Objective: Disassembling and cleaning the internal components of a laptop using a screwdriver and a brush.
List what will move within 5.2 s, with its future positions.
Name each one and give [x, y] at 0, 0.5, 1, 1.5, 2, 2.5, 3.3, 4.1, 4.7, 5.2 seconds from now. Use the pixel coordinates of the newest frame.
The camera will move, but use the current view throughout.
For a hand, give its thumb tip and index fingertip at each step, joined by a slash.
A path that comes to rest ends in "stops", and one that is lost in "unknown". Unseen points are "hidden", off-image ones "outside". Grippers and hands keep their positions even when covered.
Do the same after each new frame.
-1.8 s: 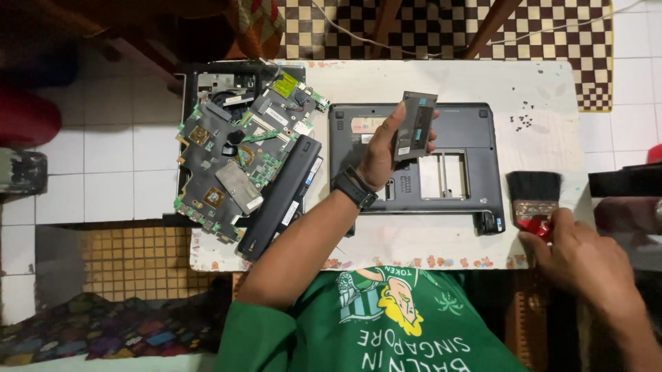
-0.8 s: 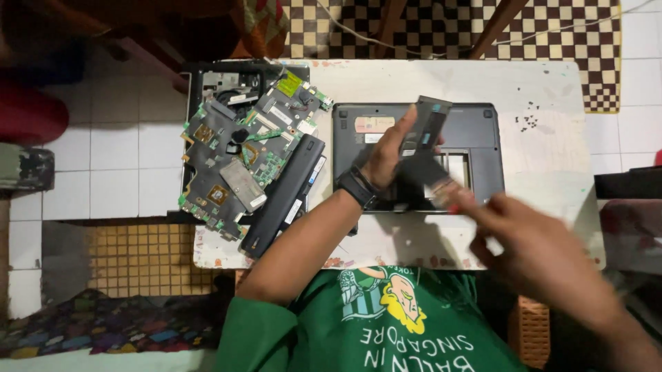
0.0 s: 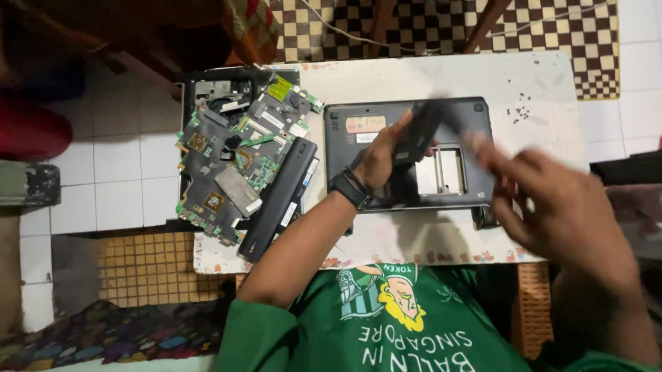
grey laptop cover panel: [417, 132] [415, 130] [415, 124] [427, 125] [402, 132] [388, 135] [385, 134] [388, 135] [388, 138] [434, 151]
red-handled paintbrush: [471, 139] [422, 195] [474, 175] [487, 164] [448, 164] [418, 186] [425, 163] [422, 165] [423, 176] [471, 208]
left hand: [395, 119]/[436, 124] [395, 113]/[429, 130] [414, 126]/[415, 145] [433, 138]/[415, 113] [377, 114]/[424, 96] [381, 102]/[431, 110] [360, 103]/[429, 104] [383, 103]/[435, 111] [383, 105]/[437, 123] [422, 126]/[427, 129]
right hand: [495, 196]/[476, 140] [463, 242]/[426, 191] [505, 218]/[475, 181] [501, 198]/[495, 160] [472, 206]/[455, 160] [449, 225]/[425, 192] [448, 209]/[433, 165] [446, 211]/[429, 169] [454, 212]/[431, 175] [505, 242]/[482, 209]

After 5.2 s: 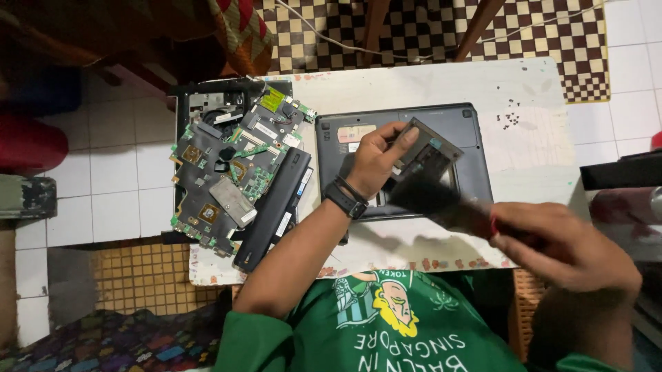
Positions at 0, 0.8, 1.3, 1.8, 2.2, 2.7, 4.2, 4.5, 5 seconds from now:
grey laptop cover panel: [426, 157] [420, 142] [421, 146] [410, 154] [407, 157] [423, 155] [418, 115] [414, 114] [414, 120]
red-handled paintbrush: [463, 214] [465, 192] [516, 142] [453, 170] [456, 164] [483, 142] [454, 188] [475, 163] [500, 139]
left hand: [413, 133]/[419, 135] [402, 124]/[408, 120] [404, 125]/[410, 130] [402, 127]/[412, 114] [404, 129]/[419, 118] [420, 154]/[424, 118] [398, 127]/[392, 109] stops
right hand: [498, 247]/[474, 215] [497, 215]/[475, 199] [532, 174]/[529, 147] [472, 195]/[461, 178] [478, 188]/[463, 168] [498, 170]/[494, 148] [479, 208]/[459, 186] [499, 191]/[493, 167] [513, 165]/[511, 149]

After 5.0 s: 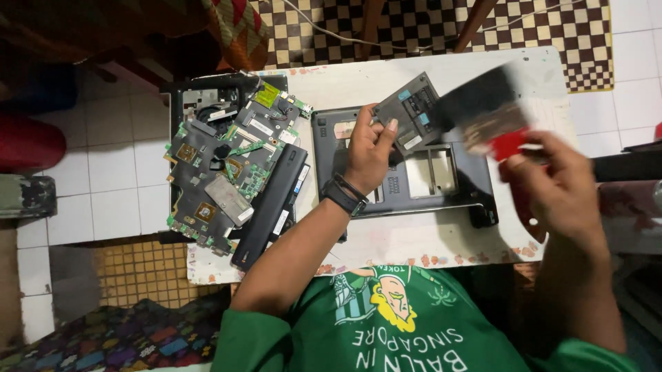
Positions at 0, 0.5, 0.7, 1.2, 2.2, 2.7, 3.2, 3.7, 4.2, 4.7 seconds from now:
grey laptop cover panel: [411, 115] [417, 110] [427, 126] [421, 138] [427, 131] [423, 124] [410, 107] [356, 119] [218, 168] [231, 173]
red-handled paintbrush: [499, 132] [463, 156] [520, 119] [473, 138] [516, 117] [523, 118] [501, 125] [472, 136] [460, 141] [462, 142]
left hand: [394, 122]/[388, 105] [407, 130]/[403, 111] [407, 130]/[406, 115] [411, 134]/[408, 116] [409, 134]/[405, 114] [406, 131]/[400, 107] [393, 118]/[386, 99] [337, 137]/[336, 111] [196, 178]/[177, 166] [220, 184]/[192, 171]
right hand: [513, 159]/[510, 143] [487, 184]/[477, 157] [526, 150]/[526, 129] [488, 163]/[483, 146] [517, 144]/[522, 128] [530, 145]/[534, 126] [511, 151]/[512, 133] [486, 160]/[484, 143] [475, 164]/[473, 148] [480, 164]/[475, 149]

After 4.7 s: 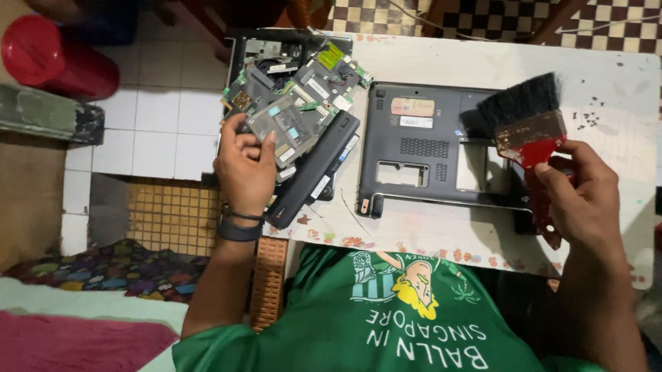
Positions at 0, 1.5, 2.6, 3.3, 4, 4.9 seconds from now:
red-handled paintbrush: [531, 139] [602, 200] [591, 174] stops
red-handled screwdriver: hidden hidden [641, 178] [508, 134] [493, 134] [490, 134]
left hand: [272, 136]/[248, 117] [431, 230]/[429, 188] [394, 225]/[430, 203] [393, 221]/[428, 199] [401, 213]/[428, 199] [390, 220]/[427, 201]
right hand: [545, 166]/[543, 149] [603, 242]/[617, 214] [658, 158]/[654, 133] [518, 109]/[529, 121] [494, 110]/[512, 121] [497, 97]/[514, 123]

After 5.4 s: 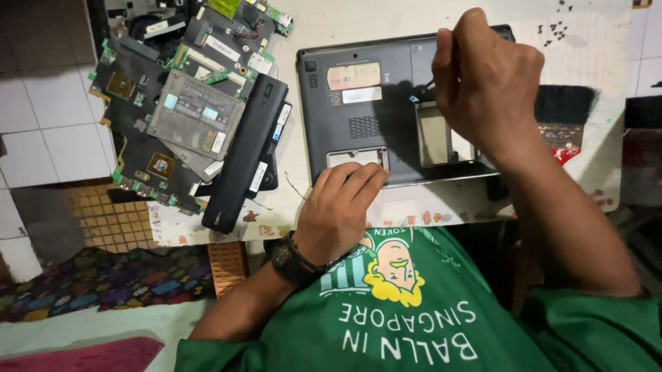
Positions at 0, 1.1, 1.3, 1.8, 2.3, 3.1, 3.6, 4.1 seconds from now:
red-handled screwdriver: [440, 81] [454, 69] [448, 70] [460, 53] [459, 15] [459, 16] [448, 22] [440, 23]
right hand: [444, 33]/[462, 55] [453, 40]/[451, 30] [462, 73]/[432, 17] [476, 39]/[475, 29] outside outside outside/[463, 13] outside

